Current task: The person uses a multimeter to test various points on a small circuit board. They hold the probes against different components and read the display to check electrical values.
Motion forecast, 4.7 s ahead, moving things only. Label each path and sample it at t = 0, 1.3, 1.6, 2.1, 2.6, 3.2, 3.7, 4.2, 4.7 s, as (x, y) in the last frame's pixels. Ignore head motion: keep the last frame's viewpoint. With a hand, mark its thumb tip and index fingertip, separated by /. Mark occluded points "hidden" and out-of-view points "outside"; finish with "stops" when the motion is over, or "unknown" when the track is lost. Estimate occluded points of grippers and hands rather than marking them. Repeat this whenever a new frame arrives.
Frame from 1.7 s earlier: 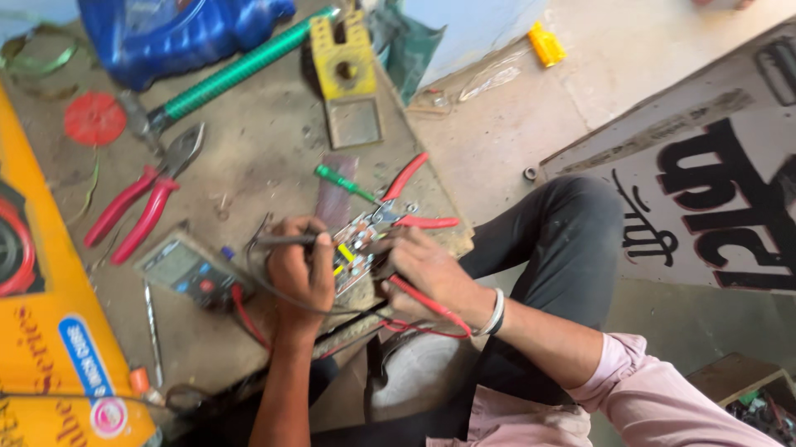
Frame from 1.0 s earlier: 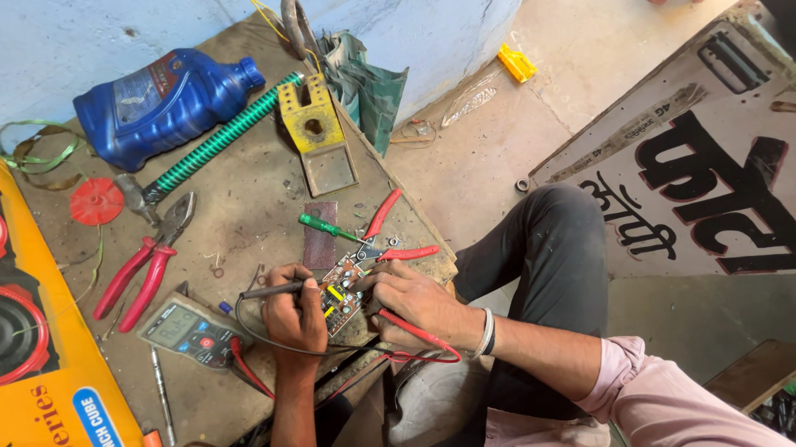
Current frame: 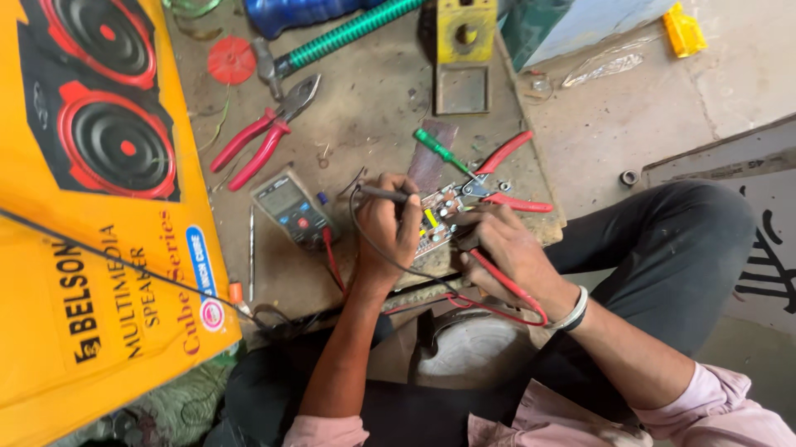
red multimeter probe: (486, 264) (476, 269) stops
left hand: (414, 194)/(412, 191) (405, 205)/(403, 203) stops
right hand: (466, 265)/(474, 247) (456, 267)/(461, 251) (455, 266)/(461, 251) (456, 267)/(463, 250) (455, 267)/(458, 252) stops

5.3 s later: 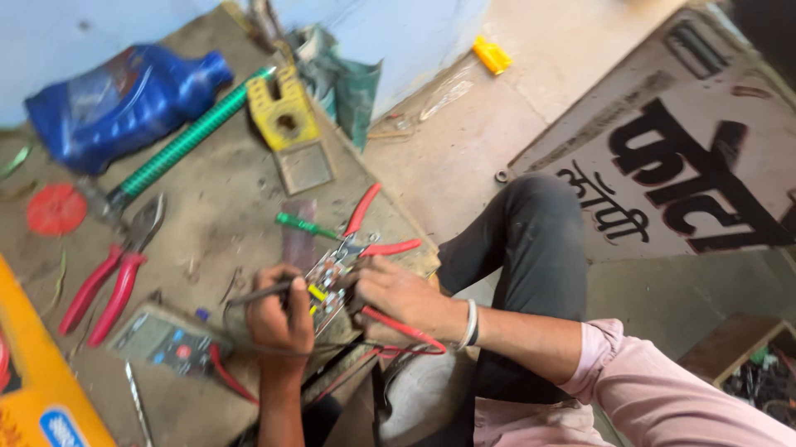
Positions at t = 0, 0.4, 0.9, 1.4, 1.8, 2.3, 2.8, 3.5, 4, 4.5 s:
black multimeter probe: (264, 293) (259, 298) (295, 252) (319, 235) stops
red multimeter probe: (381, 318) (382, 320) (415, 296) (432, 289) (432, 288) (429, 287) (428, 288) (428, 288) (417, 284) (417, 283)
left hand: (299, 277)/(296, 274) (296, 282)/(291, 279) (333, 243)/(329, 239) (357, 229)/(352, 226) (357, 229)/(353, 226) (357, 229)/(352, 226) (357, 229)/(353, 225) (354, 229)/(351, 224) stops
right hand: (361, 320)/(365, 303) (367, 326)/(362, 304) (395, 297)/(396, 277) (412, 289)/(422, 271) (411, 288)/(421, 270) (410, 287)/(418, 270) (412, 284)/(418, 269) (407, 287)/(416, 269) (397, 287)/(401, 269) (398, 286)/(401, 267)

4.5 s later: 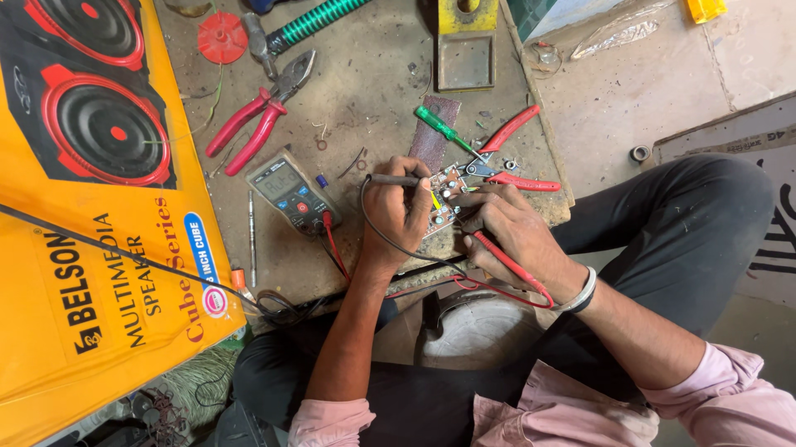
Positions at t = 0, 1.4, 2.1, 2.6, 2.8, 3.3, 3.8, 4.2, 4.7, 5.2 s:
black multimeter probe: (398, 180) (394, 176) (393, 173) (388, 171) stops
left hand: (428, 177)/(424, 177) (422, 168)/(427, 172) (422, 166)/(425, 169) (419, 164)/(424, 165) (415, 162)/(420, 160) (415, 165)/(420, 167) (418, 163)/(422, 165) (418, 164)/(420, 166) stops

